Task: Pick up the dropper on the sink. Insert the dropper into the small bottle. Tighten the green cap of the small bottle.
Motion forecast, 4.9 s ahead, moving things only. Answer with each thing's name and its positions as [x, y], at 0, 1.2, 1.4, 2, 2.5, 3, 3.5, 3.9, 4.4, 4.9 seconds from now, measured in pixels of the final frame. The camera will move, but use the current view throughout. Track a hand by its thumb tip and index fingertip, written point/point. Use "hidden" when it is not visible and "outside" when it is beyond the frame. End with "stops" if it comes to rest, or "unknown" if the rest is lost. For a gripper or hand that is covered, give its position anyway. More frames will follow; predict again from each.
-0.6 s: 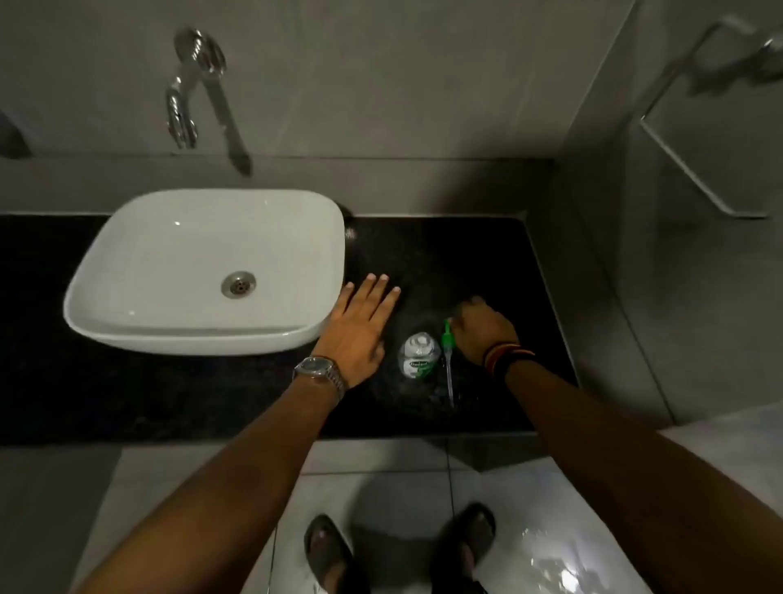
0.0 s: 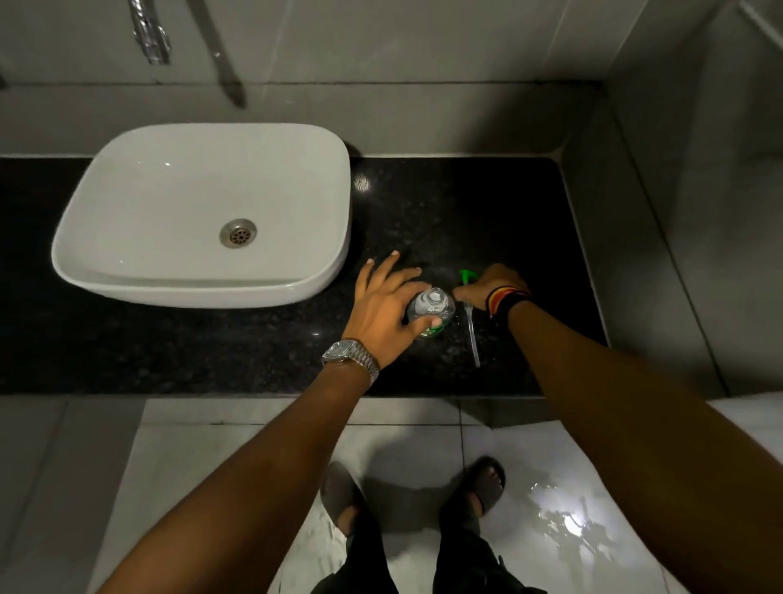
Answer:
green pump dropper cap with tube: [469, 298] [458, 269] [435, 285] [437, 290] stops
right hand: [451, 295]/[472, 295] [448, 283]/[466, 264] [433, 302]/[444, 278] [426, 305]/[441, 287] [418, 300]/[446, 289] [435, 307]/[443, 288] [425, 313]/[440, 282] [424, 306]/[435, 286] [419, 302]/[443, 292] [416, 307]/[439, 286]

